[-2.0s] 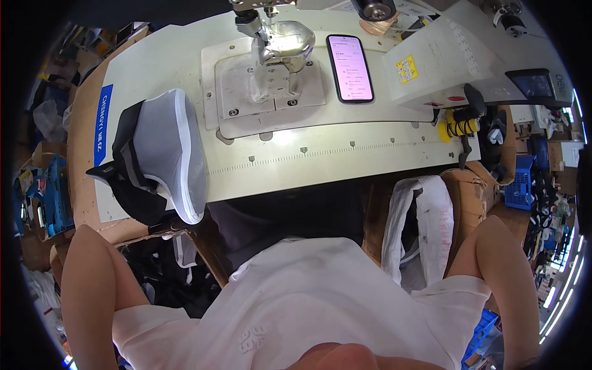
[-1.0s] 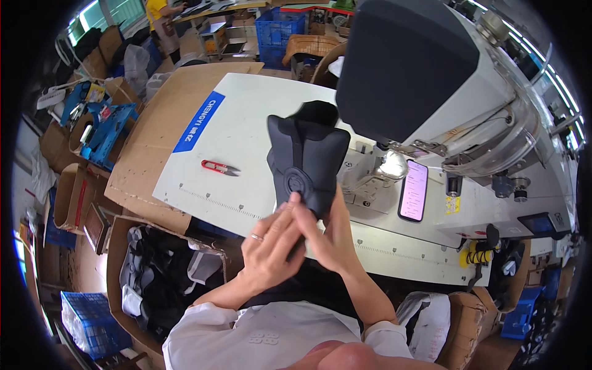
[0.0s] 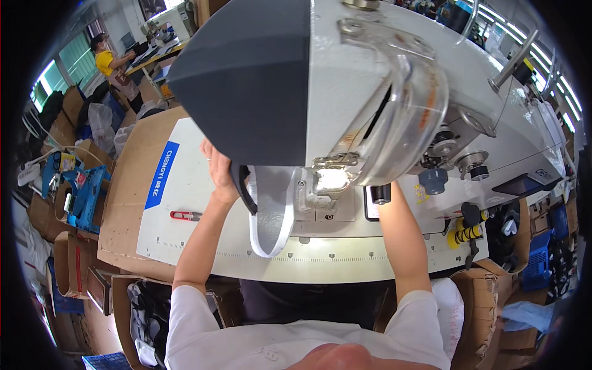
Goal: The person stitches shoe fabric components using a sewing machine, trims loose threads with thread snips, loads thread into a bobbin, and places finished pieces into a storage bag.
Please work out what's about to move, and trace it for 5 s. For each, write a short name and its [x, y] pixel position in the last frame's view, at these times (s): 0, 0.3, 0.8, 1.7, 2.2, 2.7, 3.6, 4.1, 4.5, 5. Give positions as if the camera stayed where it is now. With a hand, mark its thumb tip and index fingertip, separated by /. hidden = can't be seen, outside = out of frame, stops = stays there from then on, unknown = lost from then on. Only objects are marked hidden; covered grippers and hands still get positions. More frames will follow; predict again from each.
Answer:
black and gray shoe upper: [265, 199] [284, 200] [282, 202] [290, 219] [274, 201] [290, 230] [296, 229] [304, 228] stops
left hand: [243, 154]/[240, 144] [275, 171]/[270, 157] [275, 181]/[282, 168] [298, 201]/[305, 186] [279, 195]/[293, 184] [296, 207]/[306, 191] [293, 209]/[301, 189] [291, 209]/[303, 190] [296, 211]/[308, 191] [296, 212]/[308, 193]
right hand: [359, 153]/[355, 161] [353, 163]/[348, 170] [383, 160]/[377, 163] [360, 199]/[362, 195] [360, 213]/[360, 205] [345, 226]/[346, 222] [338, 224]/[342, 219] [331, 220]/[330, 204] [334, 222]/[346, 196] [331, 221]/[338, 209]

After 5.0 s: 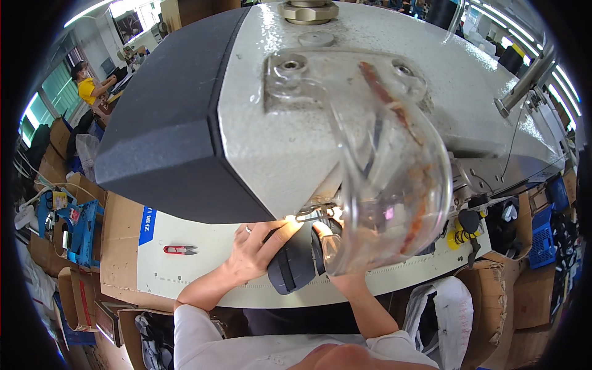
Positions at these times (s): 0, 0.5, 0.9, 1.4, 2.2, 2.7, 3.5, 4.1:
black and gray shoe upper: [296, 255] [297, 251] [302, 244] [303, 240] [308, 230] [304, 230] stops
left hand: [283, 242]/[291, 223] [282, 246]/[293, 228] [281, 243]/[291, 225] [279, 240]/[295, 224] [274, 234]/[287, 223] [276, 232]/[289, 228] [278, 234]/[291, 229] [274, 234]/[293, 226]
right hand: [322, 244]/[327, 231] [319, 244]/[321, 226] [317, 241]/[325, 235] [322, 228]/[324, 225] [323, 229]/[320, 228] [318, 240]/[322, 225] [319, 238]/[318, 225] [317, 235]/[318, 223]

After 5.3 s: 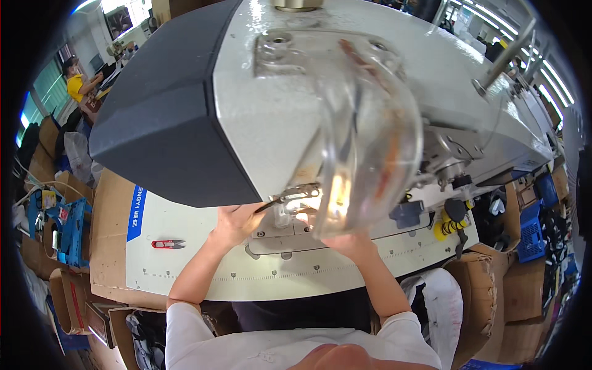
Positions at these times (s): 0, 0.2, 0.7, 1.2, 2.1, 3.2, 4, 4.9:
black and gray shoe upper: [270, 205] [261, 200] [243, 261] [219, 286] [282, 263] [282, 262] [290, 260] [280, 257]
left hand: [260, 209]/[267, 206] [249, 198]/[248, 190] [228, 272]/[217, 239] [142, 315]/[158, 280] [267, 227]/[261, 215] [268, 213]/[266, 223] [272, 301]/[261, 233] [285, 321]/[294, 292]
right hand: [311, 222]/[313, 211] [297, 222]/[302, 203] [258, 282]/[259, 273] [264, 266]/[257, 250] [309, 215]/[317, 218] [316, 226]/[320, 219] [319, 238]/[320, 216] [327, 243]/[310, 232]

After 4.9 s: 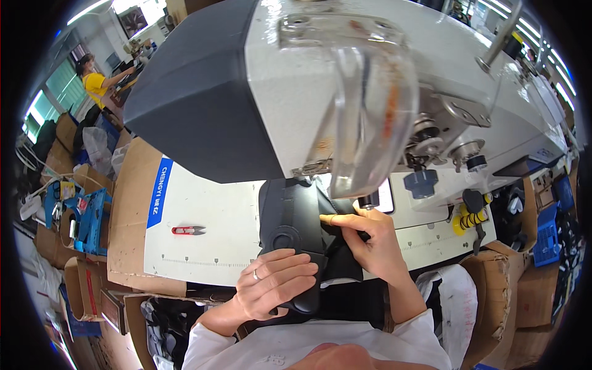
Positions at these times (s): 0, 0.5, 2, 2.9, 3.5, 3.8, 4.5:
black and gray shoe upper: [298, 240] [304, 231] [320, 230] [327, 219] [328, 216] [332, 214] hidden
left hand: [299, 304]/[311, 275] [304, 289]/[310, 256] [275, 256]/[304, 234] [276, 232]/[302, 211] [277, 224]/[300, 201] [295, 211]/[294, 189] [211, 168]/[211, 161]
right hand: [345, 229]/[329, 217] [345, 212]/[340, 203] [353, 220]/[349, 217] [366, 203]/[370, 205] [365, 199]/[368, 202] [363, 195]/[364, 198] [334, 200]/[343, 188]

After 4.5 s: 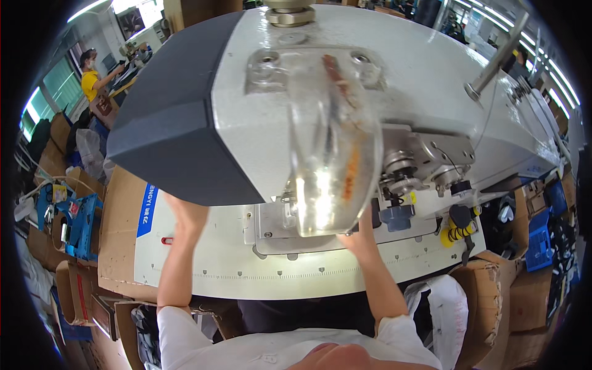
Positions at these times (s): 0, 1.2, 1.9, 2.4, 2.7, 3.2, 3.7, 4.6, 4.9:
black and gray shoe upper: hidden [292, 222] [295, 226] [279, 205] [222, 215] [269, 277] [301, 274] [289, 259] [292, 257]
left hand: [204, 180]/[204, 174] [275, 231]/[284, 230] [276, 231]/[283, 226] [253, 204]/[258, 192] [175, 179]/[174, 173] [265, 240]/[260, 216] [266, 200]/[267, 187] [272, 186]/[272, 168] [276, 182]/[278, 168]
right hand: [324, 216]/[333, 204] [331, 216]/[339, 206] [336, 199]/[342, 193] [346, 191]/[351, 188] [245, 248]/[251, 241] [268, 263]/[285, 257] [310, 231]/[314, 227] [301, 225]/[312, 220] [306, 218]/[313, 214]

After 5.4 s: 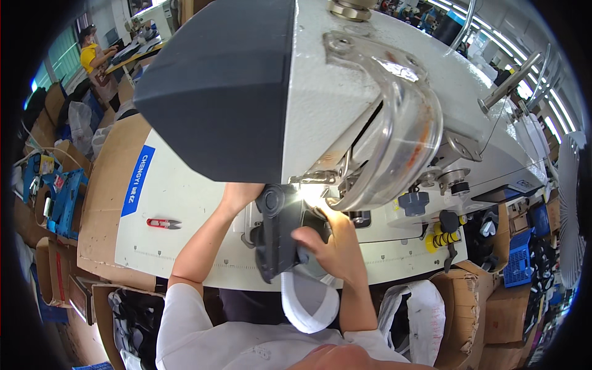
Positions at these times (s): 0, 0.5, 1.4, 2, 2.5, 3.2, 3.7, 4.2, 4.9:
black and gray shoe upper: [291, 245] [283, 252] [279, 254] [300, 282] [443, 326] [417, 347] hidden hidden hidden
red thread snips: hidden [160, 242] [236, 268] [271, 279] [201, 218] [185, 233] stops
black and gray shoe upper: hidden hidden hidden hidden hidden hidden hidden [216, 242] [207, 222]
left hand: [262, 169]/[268, 162] [168, 250]/[168, 237] [243, 274]/[237, 267] [283, 294]/[264, 270] [200, 218]/[196, 210] [196, 310]/[187, 305] [135, 327]/[136, 326] [197, 285]/[196, 284] [117, 241]/[130, 235]
right hand: [296, 231]/[310, 213] [272, 275]/[273, 275] [273, 276]/[270, 271] [313, 291]/[321, 283] [442, 335]/[450, 336] [403, 289]/[409, 280] [360, 270]/[359, 263] [237, 308]/[248, 244] [287, 237]/[272, 212]

